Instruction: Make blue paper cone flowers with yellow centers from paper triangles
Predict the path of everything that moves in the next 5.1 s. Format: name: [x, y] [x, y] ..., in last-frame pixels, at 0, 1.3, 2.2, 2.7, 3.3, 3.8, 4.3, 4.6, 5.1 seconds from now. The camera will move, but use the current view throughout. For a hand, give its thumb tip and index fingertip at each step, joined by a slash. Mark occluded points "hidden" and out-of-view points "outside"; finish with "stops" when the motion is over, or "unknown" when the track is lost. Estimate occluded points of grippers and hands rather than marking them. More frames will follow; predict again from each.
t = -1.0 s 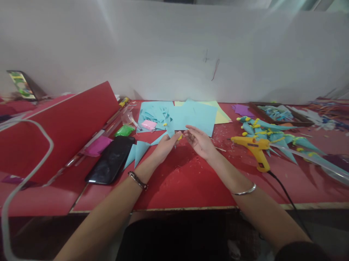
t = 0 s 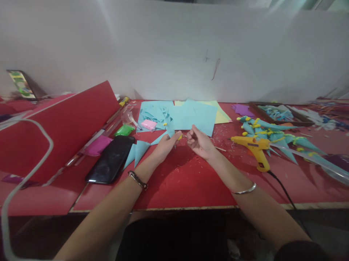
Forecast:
blue paper cone flower with yellow beads: [170, 128] [170, 128] [170, 128] [171, 129] [175, 132] [179, 134] stops
left hand: [181, 132]/[181, 139] [180, 131]/[179, 140] [181, 132]/[181, 139] [182, 133]/[179, 142] [188, 138]/[181, 147] [189, 143]/[187, 148] stops
right hand: [192, 124]/[192, 134] [187, 131]/[186, 129] [187, 131]/[186, 128] [190, 127]/[189, 128] [190, 127]/[192, 127] [190, 128]/[188, 126] [186, 132]/[183, 131] [183, 134]/[180, 133] [185, 133]/[179, 131]

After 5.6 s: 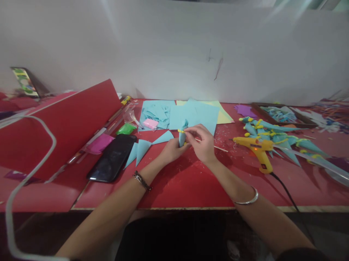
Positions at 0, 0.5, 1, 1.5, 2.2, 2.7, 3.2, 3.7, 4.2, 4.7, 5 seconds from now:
blue paper cone flower with yellow beads: [182, 134] [183, 135] [183, 135] [183, 135] [183, 135] [173, 130] stops
small yellow clay lump: hidden hidden hidden [186, 145] [186, 144] [184, 141] [181, 137] stops
left hand: [191, 143]/[189, 147] [191, 143]/[191, 147] [190, 144]/[190, 148] [191, 144]/[191, 147] [191, 144]/[193, 145] [186, 132]/[180, 144] [182, 129]/[177, 142] [183, 130]/[182, 137] [184, 130]/[183, 137] [184, 130]/[183, 138] [184, 131]/[182, 140]
right hand: [188, 132]/[184, 132] [189, 132]/[184, 132] [189, 133]/[184, 132] [189, 132]/[185, 132] [191, 131]/[184, 132] [190, 131]/[186, 128] [184, 135]/[180, 134] [191, 129]/[188, 130] [189, 130]/[189, 129] [190, 129]/[186, 126] [192, 133]/[189, 127]

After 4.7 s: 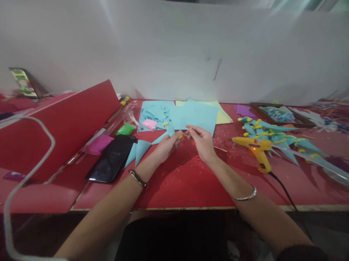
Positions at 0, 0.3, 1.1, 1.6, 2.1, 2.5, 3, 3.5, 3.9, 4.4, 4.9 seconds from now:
left hand: [183, 131]/[182, 138] [183, 131]/[181, 140] [182, 131]/[181, 140] [183, 131]/[181, 140] [183, 131]/[181, 139] [183, 131]/[181, 139] [184, 131]/[180, 141] [185, 134]/[179, 145] [188, 136]/[181, 146] stops
right hand: [190, 129]/[185, 127] [192, 133]/[189, 128] [191, 128]/[187, 130] [192, 131]/[188, 127] [191, 129]/[189, 127] [189, 131]/[188, 127] [191, 130]/[189, 128] [193, 126]/[193, 133] [194, 127]/[192, 126] [195, 126]/[191, 128] [192, 127]/[190, 131]

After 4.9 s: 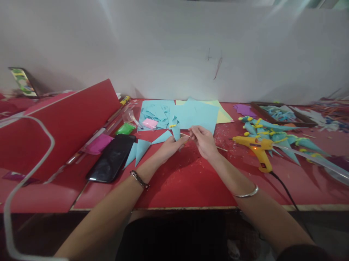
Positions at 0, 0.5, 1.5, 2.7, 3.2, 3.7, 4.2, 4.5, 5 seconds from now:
blue paper cone flower with yellow beads: [176, 130] [177, 130] [182, 133] [182, 134] [182, 134] [182, 133] [182, 134] [182, 134] [180, 132]
left hand: [188, 137]/[183, 146] [190, 138]/[183, 147] [193, 143]/[194, 144] [192, 144]/[195, 145] [193, 145]/[194, 146] [193, 143]/[196, 144] [193, 144]/[193, 145] [193, 145]/[194, 146] [192, 141]/[191, 147]

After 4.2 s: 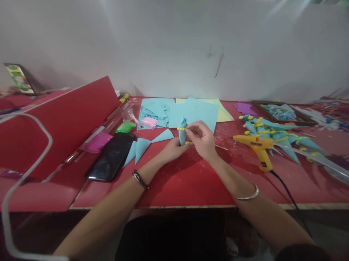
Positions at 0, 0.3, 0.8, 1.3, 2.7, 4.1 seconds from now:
blue paper cone flower with yellow beads: [182, 133] [182, 133] [180, 130] [170, 124] [172, 126] [177, 127]
small yellow clay lump: [187, 143] [187, 143] [184, 138] [181, 134] [183, 138] [187, 144]
left hand: [193, 143]/[193, 144] [193, 143]/[194, 144] [193, 140]/[192, 145] [183, 128]/[179, 139] [187, 132]/[181, 141] [192, 139]/[190, 144]
right hand: [188, 130]/[188, 130] [189, 129]/[187, 130] [192, 129]/[189, 129] [185, 133]/[179, 130] [188, 128]/[186, 127] [194, 125]/[190, 123]

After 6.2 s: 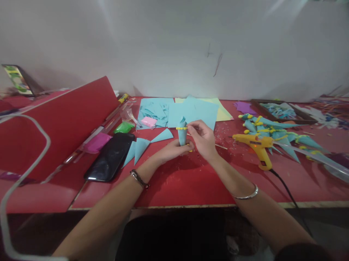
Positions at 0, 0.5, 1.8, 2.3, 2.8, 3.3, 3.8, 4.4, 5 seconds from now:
blue paper cone flower with yellow beads: [182, 132] [183, 132] [179, 127] [172, 122] [174, 123] [175, 122] [173, 123] stops
small yellow clay lump: [191, 151] [191, 151] [187, 141] [181, 132] [183, 133] [184, 133] [181, 136] [180, 138] hidden
left hand: [193, 147]/[191, 151] [193, 149]/[191, 151] [189, 134]/[182, 146] [181, 127]/[178, 139] [183, 129]/[176, 141] [183, 129]/[181, 140] stops
right hand: [189, 126]/[188, 128] [187, 126]/[182, 121] [192, 123]/[186, 123] [182, 134]/[179, 132] [184, 132]/[182, 133] [187, 129]/[184, 130] stops

